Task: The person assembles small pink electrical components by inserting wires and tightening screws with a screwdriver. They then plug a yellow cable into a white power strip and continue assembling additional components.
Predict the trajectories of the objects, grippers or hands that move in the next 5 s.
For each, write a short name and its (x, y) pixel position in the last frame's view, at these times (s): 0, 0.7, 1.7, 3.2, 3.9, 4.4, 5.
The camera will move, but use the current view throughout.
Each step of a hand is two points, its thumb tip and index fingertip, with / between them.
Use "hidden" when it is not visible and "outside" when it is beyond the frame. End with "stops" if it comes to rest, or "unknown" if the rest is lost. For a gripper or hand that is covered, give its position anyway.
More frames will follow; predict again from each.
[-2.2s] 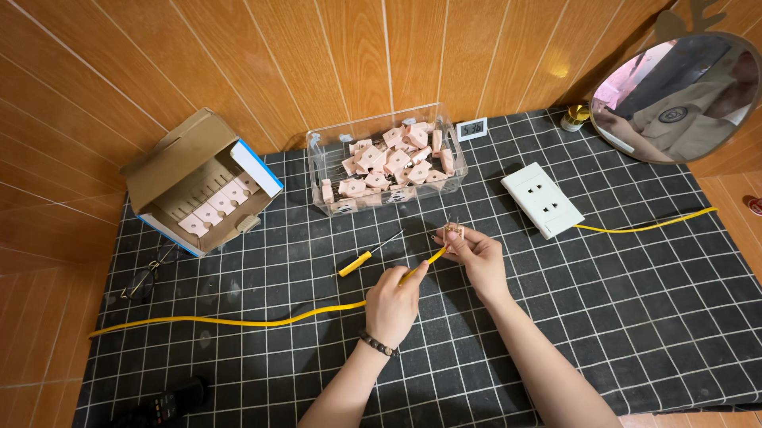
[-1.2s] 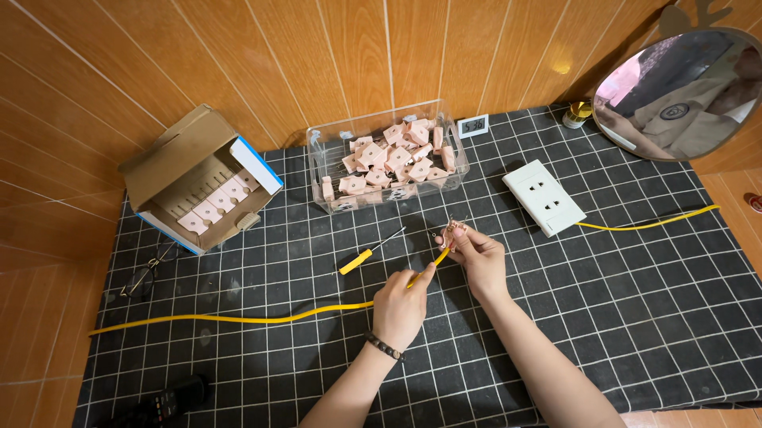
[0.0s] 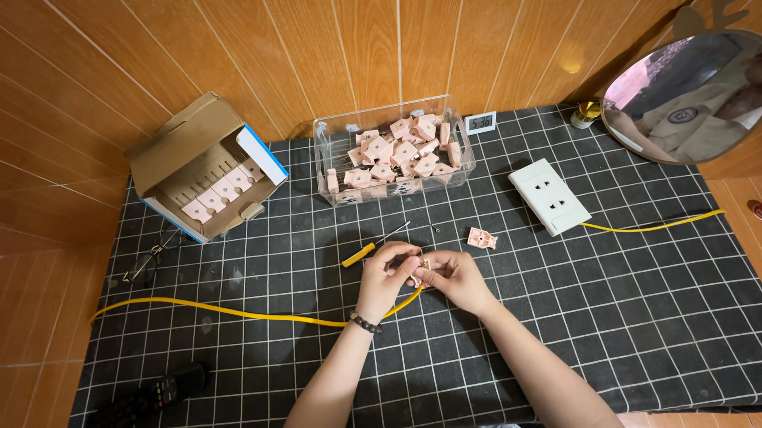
pink plug body: (423, 267) (431, 254) (430, 267) (447, 238) (439, 248) (430, 243) (431, 244)
pink plug cover: (481, 239) (481, 239) (481, 239) (398, 244) (431, 248) (428, 242) (431, 242)
yellow cable: (262, 316) (262, 308) (266, 303) (267, 301) (259, 300) stops
left hand: (417, 258)/(417, 249) (421, 264)/(422, 252) (422, 267)/(427, 270) (397, 240)/(392, 230) (438, 262)/(439, 245) (427, 254)/(432, 240) (430, 261)/(430, 232)
right hand: (410, 272)/(406, 263) (421, 257)/(429, 260) (420, 269)/(422, 258) (444, 234)/(436, 231) (435, 238)/(431, 233) (426, 249)/(421, 227) (423, 245)/(423, 226)

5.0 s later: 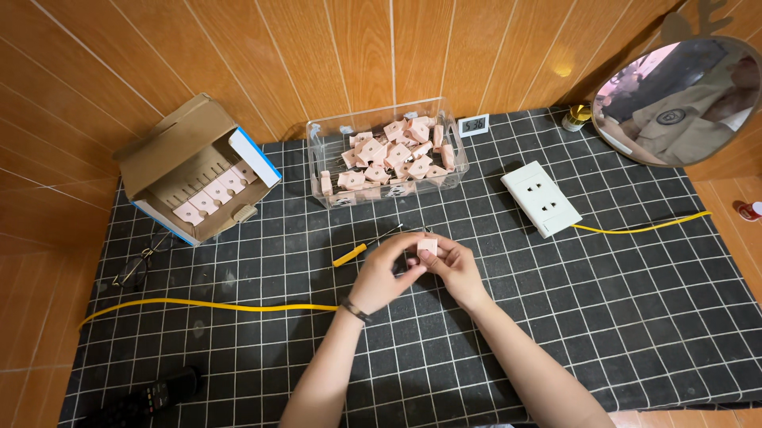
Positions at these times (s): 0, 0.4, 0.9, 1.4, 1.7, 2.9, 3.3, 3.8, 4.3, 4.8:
pink plug body: (426, 250) (414, 272) (404, 264) (407, 267) (409, 267) (419, 267) (410, 260) (412, 263) (416, 274) (411, 268)
pink plug cover: (426, 247) (414, 271) (404, 264) (408, 268) (409, 267) (419, 267) (410, 261) (412, 263) (416, 275) (411, 268)
yellow cable: (252, 308) (252, 325) stops
left hand: (425, 267)/(425, 238) (423, 260)/(407, 281) (411, 243)/(393, 272) (412, 245)/(394, 275) (413, 247)/(393, 274) (419, 245)/(408, 273) (411, 241)/(397, 270) (414, 243)/(399, 272) (421, 251)/(406, 280) (412, 244)/(404, 272)
right hand: (418, 251)/(417, 232) (409, 279)/(406, 233) (437, 245)/(427, 222) (427, 247)/(426, 233) (428, 246)/(428, 243) (416, 263)/(416, 242) (430, 252)/(435, 232) (437, 248)/(438, 242) (417, 262)/(411, 262) (414, 266)/(403, 265)

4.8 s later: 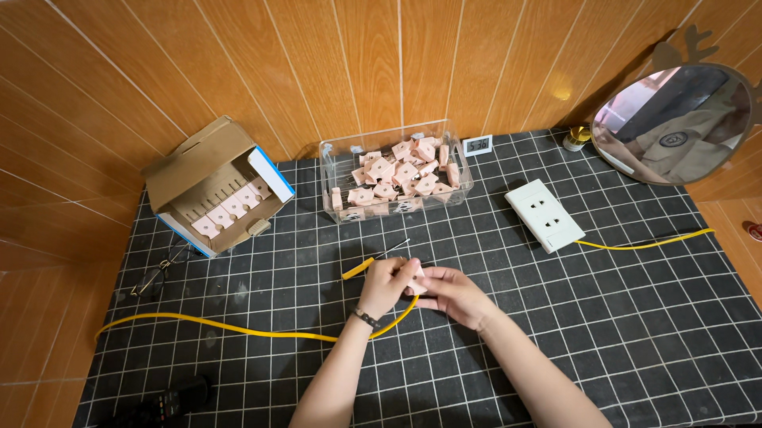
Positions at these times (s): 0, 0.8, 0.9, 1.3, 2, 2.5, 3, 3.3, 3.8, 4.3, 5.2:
pink plug body: (417, 281) (464, 235) (463, 235) (463, 236) (457, 239) stops
yellow cable: (262, 334) (279, 308) stops
yellow-handled screwdriver: (366, 264) (382, 244) (382, 243) (408, 261) (411, 265) (408, 258) (413, 258) stops
left hand: (418, 257)/(410, 285) (369, 245)/(376, 239) (387, 247)/(378, 238) (409, 267)/(407, 256) (415, 268)/(412, 263) (411, 260)/(410, 253) (406, 264)/(416, 257) (403, 261)/(414, 252) (403, 257)/(398, 237) (404, 260)/(402, 243) (411, 265)/(418, 247)
right hand: (420, 279)/(409, 278) (456, 242)/(457, 238) (455, 241)/(456, 238) (453, 242)/(456, 240) (447, 246)/(453, 241) stops

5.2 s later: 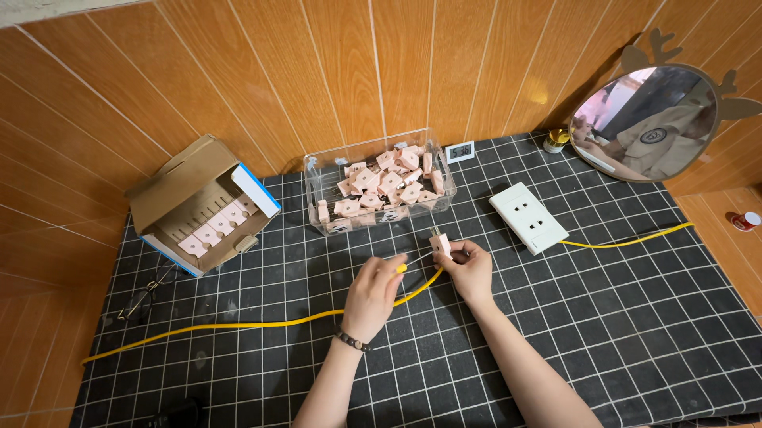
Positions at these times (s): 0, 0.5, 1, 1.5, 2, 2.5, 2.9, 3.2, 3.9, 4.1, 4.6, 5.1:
pink plug body: (442, 246) (442, 246) (444, 245) (450, 243) (449, 240) (463, 258) (424, 278) (425, 280) (389, 266) (399, 267) (407, 261) (399, 265)
yellow cable: (268, 325) (269, 324) (270, 324) (269, 322) (272, 325) (278, 341) (260, 364) (260, 358) (239, 343) (241, 329) (241, 322) (234, 332)
yellow-handled screwdriver: (400, 267) (401, 267) (409, 266) (404, 269) (360, 260) (354, 266) stops
white power strip: (529, 219) (529, 219) (529, 219) (529, 219) (529, 219) (529, 219) (529, 219) (529, 217) (420, 271) stops
left hand: (399, 274)/(405, 256) (398, 272)/(408, 255) (404, 275)/(416, 267) (401, 275)/(402, 262) (360, 265)/(359, 256) (445, 296)/(441, 281) (436, 289)/(431, 274) (437, 291)/(431, 274) (392, 272)/(390, 259) (405, 269)/(398, 261) stops
right hand: (432, 252)/(442, 246) (432, 253)/(442, 246) (436, 251)/(446, 244) (445, 252)/(456, 242) (451, 240)/(449, 240) (470, 252)/(457, 232) (456, 237)/(449, 233) (538, 222)/(500, 222) (431, 278)/(412, 299) (430, 279)/(410, 301) (430, 279)/(410, 299) (433, 273)/(435, 281)

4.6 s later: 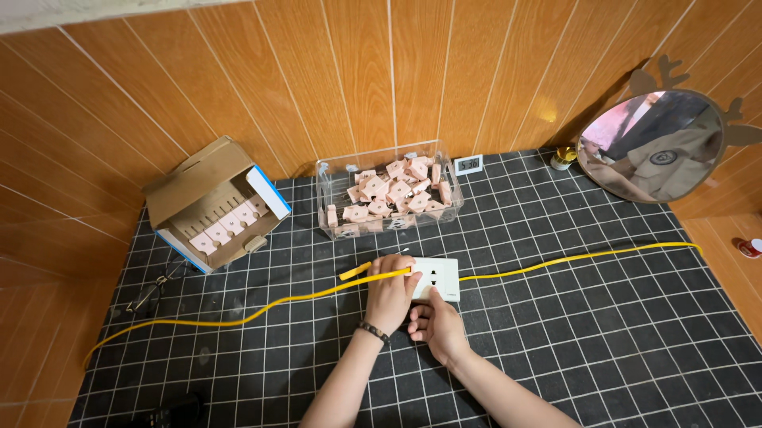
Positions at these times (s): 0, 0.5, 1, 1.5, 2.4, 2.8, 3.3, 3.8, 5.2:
left hand: (419, 274)/(413, 265) (414, 276)/(408, 265) (419, 306)/(402, 246) (421, 303)/(410, 260) (422, 303)/(409, 260) (422, 303)/(407, 254) (423, 301)/(397, 246) (423, 301)/(409, 257) (422, 299)/(400, 247)
right hand: (434, 288)/(413, 307) (438, 281)/(439, 289) (428, 295)/(445, 239) (427, 294)/(434, 252) (427, 292)/(435, 252) (426, 292)/(436, 248) (428, 290)/(450, 236) (427, 291)/(436, 249) (428, 287)/(452, 235)

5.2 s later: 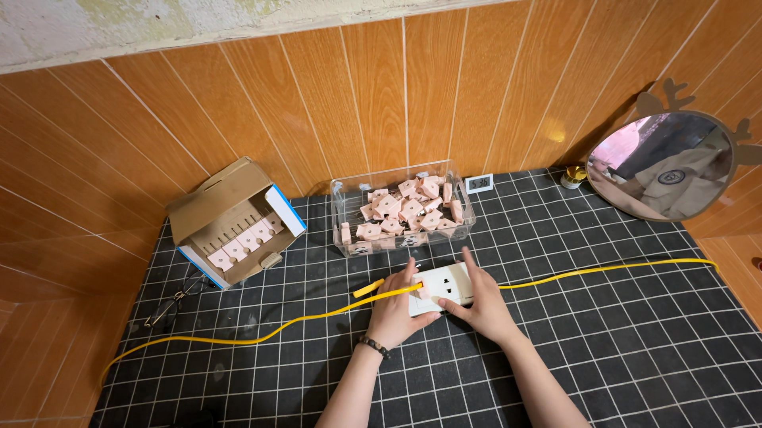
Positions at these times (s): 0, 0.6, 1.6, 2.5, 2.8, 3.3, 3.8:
right hand: (441, 302)/(464, 249) (439, 304)/(449, 262) (438, 301)/(454, 253) (438, 303)/(450, 261) (439, 303)/(449, 262) (439, 302)/(459, 252) (439, 302)/(455, 255)

